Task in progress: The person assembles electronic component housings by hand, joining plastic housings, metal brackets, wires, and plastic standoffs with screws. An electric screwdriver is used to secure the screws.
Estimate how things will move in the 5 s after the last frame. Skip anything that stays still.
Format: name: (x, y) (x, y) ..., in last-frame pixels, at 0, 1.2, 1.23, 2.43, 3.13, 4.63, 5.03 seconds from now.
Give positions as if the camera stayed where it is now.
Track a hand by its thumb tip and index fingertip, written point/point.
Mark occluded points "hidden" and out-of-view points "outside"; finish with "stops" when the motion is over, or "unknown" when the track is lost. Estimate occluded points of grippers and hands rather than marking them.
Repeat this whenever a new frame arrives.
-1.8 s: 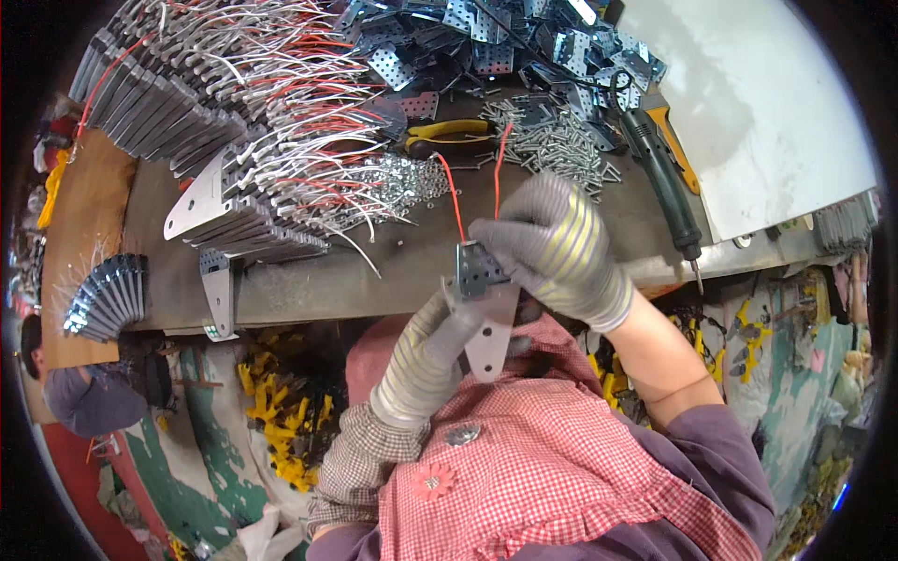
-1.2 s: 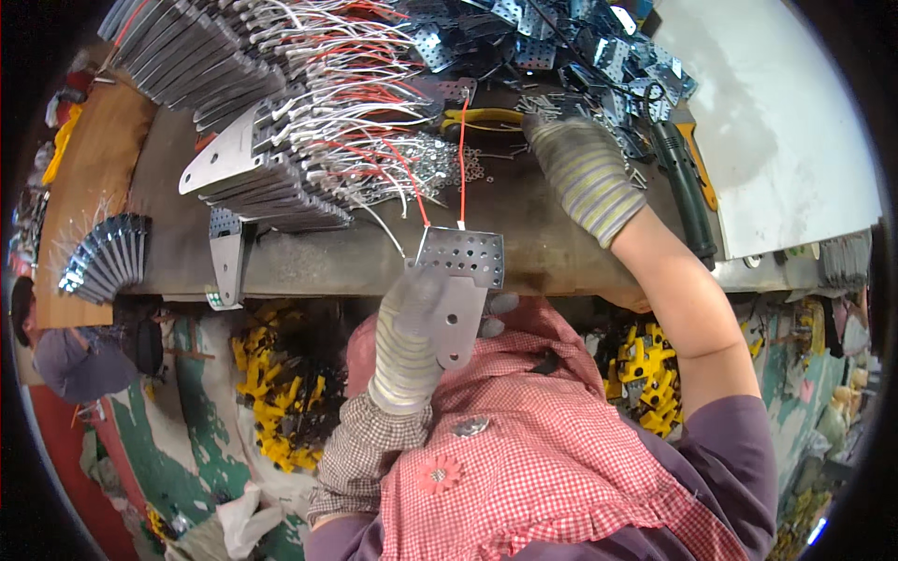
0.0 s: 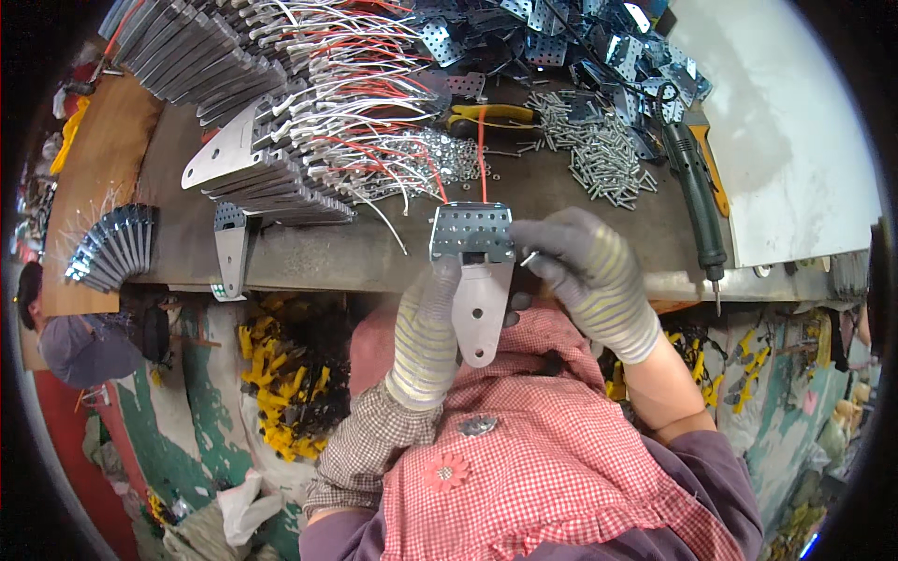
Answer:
triangular metal plate with red wires: (478, 302) (600, 201) (601, 200) (532, 279) (502, 267) stops
perforated blue metal bracket: (471, 231) (626, 184) (629, 183) hidden (495, 228) (496, 218) (497, 220)
perforated blue metal bracket: hidden hidden hidden (511, 212) (478, 230) (485, 221) (486, 221)
dark green electric screwdriver: (695, 196) (695, 196) (695, 196) (695, 196) (695, 196) (629, 216) (628, 214)
left hand: (449, 259)/(490, 256) (502, 99)/(496, 93) (480, 83)/(476, 81) (467, 214)/(478, 165) (501, 265)/(458, 178) (512, 252)/(477, 184) (499, 254)/(463, 174)
right hand: (530, 268)/(525, 248) (594, 223)/(616, 158) (600, 219)/(619, 157) (566, 305)/(504, 199) (492, 321)/(508, 210) (676, 197)/(657, 178) (679, 199)/(654, 170)

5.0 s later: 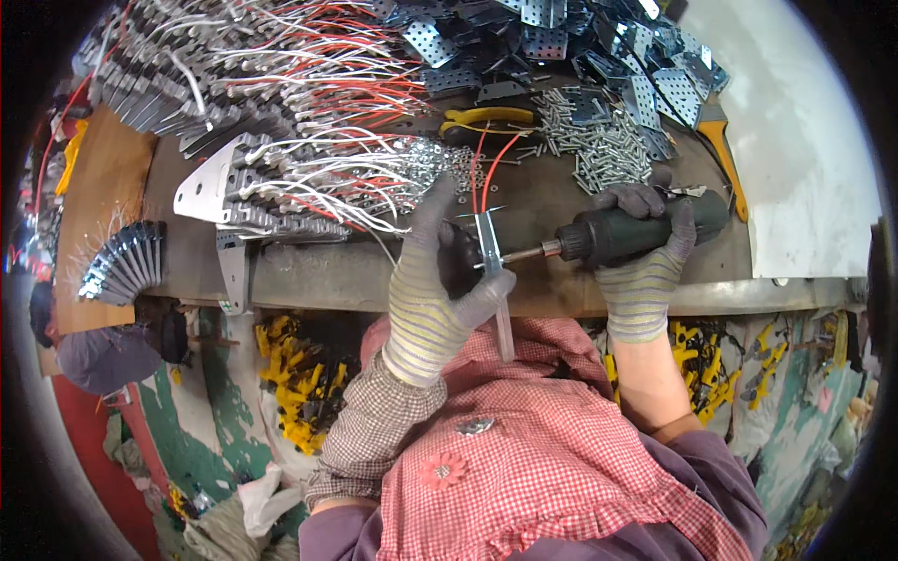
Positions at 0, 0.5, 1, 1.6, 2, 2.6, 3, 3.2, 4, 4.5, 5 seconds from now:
triangular metal plate with red wires: (498, 297) (496, 298) (493, 297) (494, 298) (495, 299) (495, 299) (497, 299) (493, 300) (498, 300) (479, 265) (484, 241)
perforated blue metal bracket: (492, 241) (490, 238) (489, 238) (490, 239) (491, 235) (490, 238) (489, 239) (490, 240) (496, 239) (487, 299) (507, 290)
perforated blue metal bracket: (481, 243) (477, 241) (473, 241) (474, 242) (477, 239) (478, 241) (478, 240) (479, 242) (484, 240) (474, 298) (496, 293)
left hand: (495, 279)/(456, 192) (390, 250)/(396, 217) (388, 254)/(386, 230) (390, 253)/(395, 226) (400, 248)/(407, 224) (464, 278)/(457, 258) (470, 272)/(459, 255) (469, 264)/(465, 254) (455, 247)/(454, 247) (469, 344)/(449, 286) (481, 320)/(476, 251)

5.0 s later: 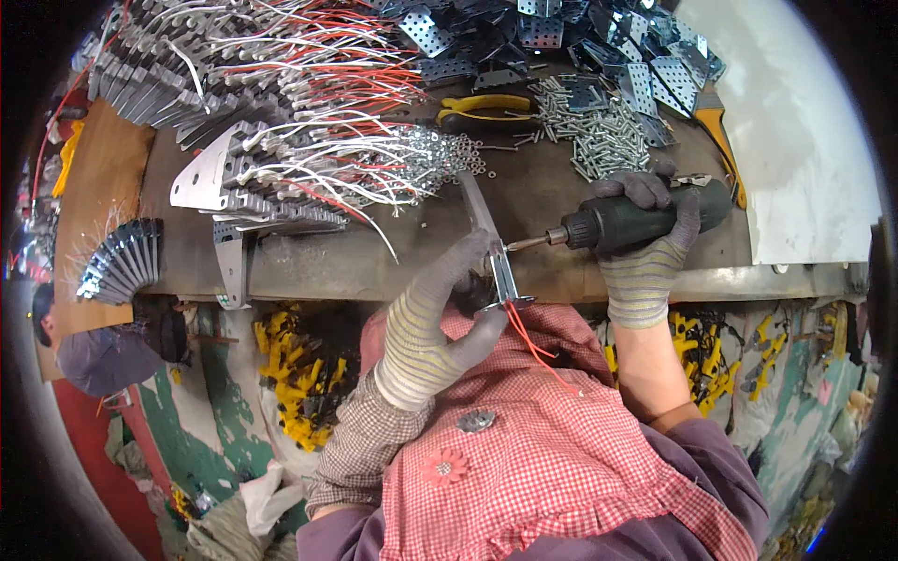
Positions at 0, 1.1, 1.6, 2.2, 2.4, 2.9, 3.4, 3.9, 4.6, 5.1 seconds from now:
triangular metal plate with red wires: (484, 227) (484, 230) (484, 230) (486, 226) (485, 227) (497, 252) (222, 250) (221, 256) (219, 264) (219, 264)
perforated blue metal bracket: (508, 276) (504, 278) (504, 279) (510, 281) (510, 282) (514, 303) (218, 220) (214, 223) (207, 231) (207, 231)
perforated blue metal bracket: (497, 279) (493, 280) (493, 281) (500, 284) (500, 285) (472, 324) hidden hidden hidden hidden
dark green electric screwdriver: (640, 217) (638, 218) (636, 217) (636, 219) (638, 220) (640, 221) (714, 135) (708, 140) (718, 174) (718, 174)
triangular metal plate with white wires: (205, 177) (205, 177) (205, 177) (205, 177) (205, 177) (205, 177) (205, 177) (225, 154) (435, 302) (461, 317)
left hand: (481, 307)/(476, 237) (471, 266)/(464, 251) (478, 252)/(468, 248) (495, 251)/(486, 248) (494, 250)/(486, 247) (469, 270)/(474, 252) (240, 243)/(204, 251) (196, 222)/(179, 172) (386, 305)/(461, 235) (472, 319)/(486, 273)
right hand: (706, 202)/(675, 171) (702, 204)/(669, 171) (701, 203)/(666, 173) (692, 196)/(667, 171) (698, 201)/(670, 168) (714, 193)/(673, 152) (730, 182)/(746, 127) (719, 174)/(734, 138) (569, 107)/(568, 85) (550, 248)/(549, 224)

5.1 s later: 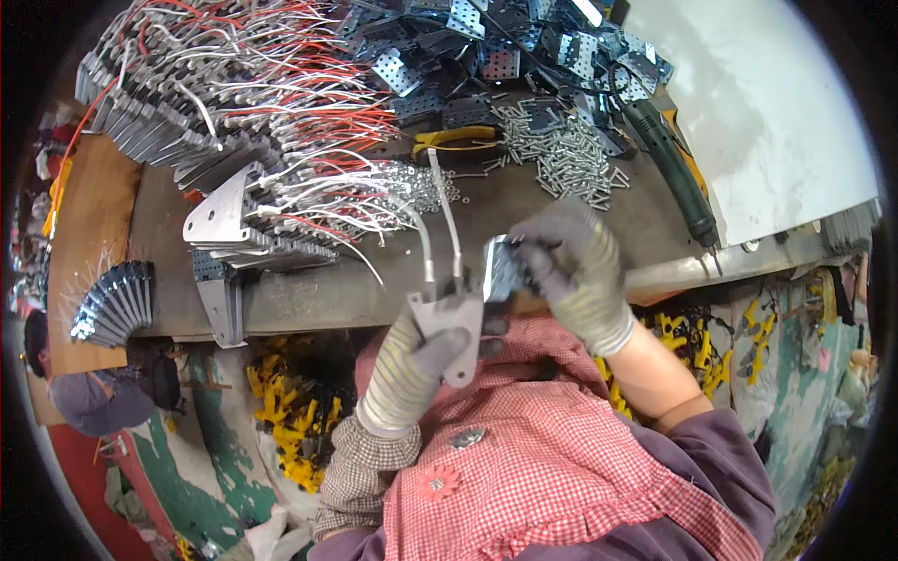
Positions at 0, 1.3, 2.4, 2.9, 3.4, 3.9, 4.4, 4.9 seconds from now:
triangular metal plate with white wires: (450, 330) (430, 337) (453, 331) (478, 342) (532, 226) (574, 209) (492, 294) (481, 304)
perforated blue metal bracket: (502, 268) (411, 281) (436, 268) (446, 277) (503, 181) (572, 149) (548, 171) (519, 199)
perforated blue metal bracket: hidden hidden hidden hidden hidden hidden (464, 229) (448, 241)
left hand: (460, 328)/(469, 288) (391, 298)/(446, 290) (430, 293)/(467, 279) (460, 309)/(468, 275) (530, 244)/(505, 184) (487, 94)/(486, 77) (422, 228)/(421, 203) (410, 243)/(406, 223)
right hand: (523, 257)/(520, 235) (543, 180)/(539, 170) (499, 268)/(494, 234) (465, 316)/(418, 271) (520, 274)/(516, 197) (585, 227)/(581, 158) (517, 324)/(458, 220) (503, 335)/(452, 226)

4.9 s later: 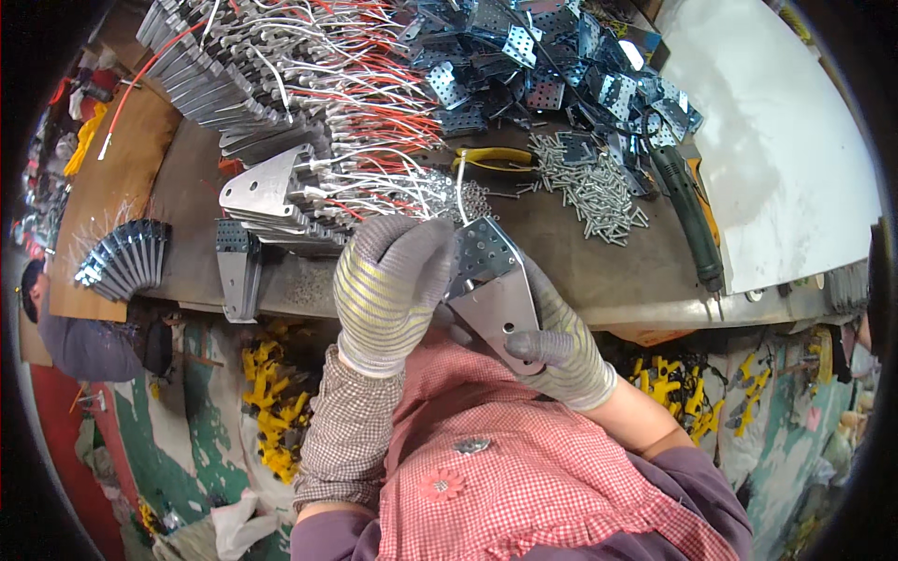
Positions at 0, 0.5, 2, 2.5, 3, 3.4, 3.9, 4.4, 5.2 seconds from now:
dark green electric screwdriver: (688, 215) (688, 215) (628, 252) stops
triangular metal plate with white wires: (502, 314) (515, 289) (506, 300) stops
perforated blue metal bracket: (547, 224) (514, 248) (502, 249) stops
left hand: (443, 249)/(445, 230) (513, 289)/(475, 210) (514, 277)/(486, 218) (507, 280)/(485, 216) (420, 255)/(424, 232) (406, 268)/(421, 239) (403, 258)/(407, 242) (464, 266)/(463, 265) (476, 285)/(465, 271)
right hand: (524, 342)/(483, 240) (498, 330)/(521, 236) (668, 236)/(654, 212) stops

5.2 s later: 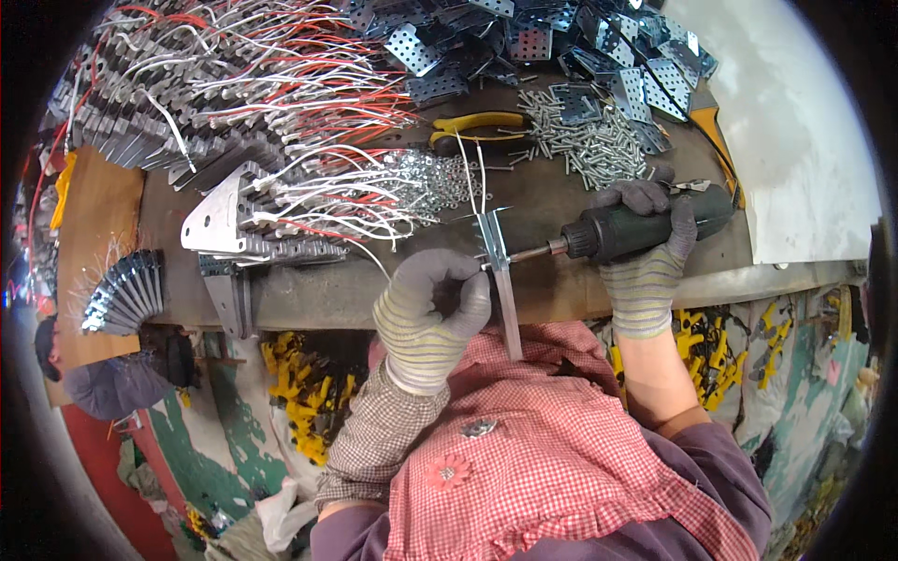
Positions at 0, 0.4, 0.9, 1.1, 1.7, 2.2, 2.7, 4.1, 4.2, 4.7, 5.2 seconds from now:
triangular metal plate with white wires: (505, 296) (510, 297) (507, 297) (509, 298) (505, 297) (487, 252) (494, 241) stops
perforated blue metal bracket: (498, 238) (499, 238) (499, 239) (500, 239) (499, 239) (502, 300) (519, 294) stops
perforated blue metal bracket: (487, 240) (487, 241) (488, 239) (488, 240) (487, 241) (490, 303) (508, 298) (502, 294) (503, 295) (502, 297) (510, 299)
left hand: (473, 281)/(457, 267) (480, 276)/(464, 262) (485, 257)/(479, 253) (490, 256)/(484, 253) (439, 229)/(454, 236) (476, 337)/(470, 275) (525, 330)/(502, 237) (472, 282)/(467, 269) (474, 281)/(469, 272) (482, 275)/(475, 269) (499, 260)/(492, 259)
right hand: (694, 208)/(671, 171) (690, 208)/(674, 183) (691, 207)/(674, 184) (688, 204)/(669, 181) (705, 210)/(668, 168) (712, 215)/(677, 175) (705, 214)/(680, 185) (700, 211)/(666, 167) (706, 213)/(670, 171) (703, 209)/(671, 185) (698, 208)/(667, 175)

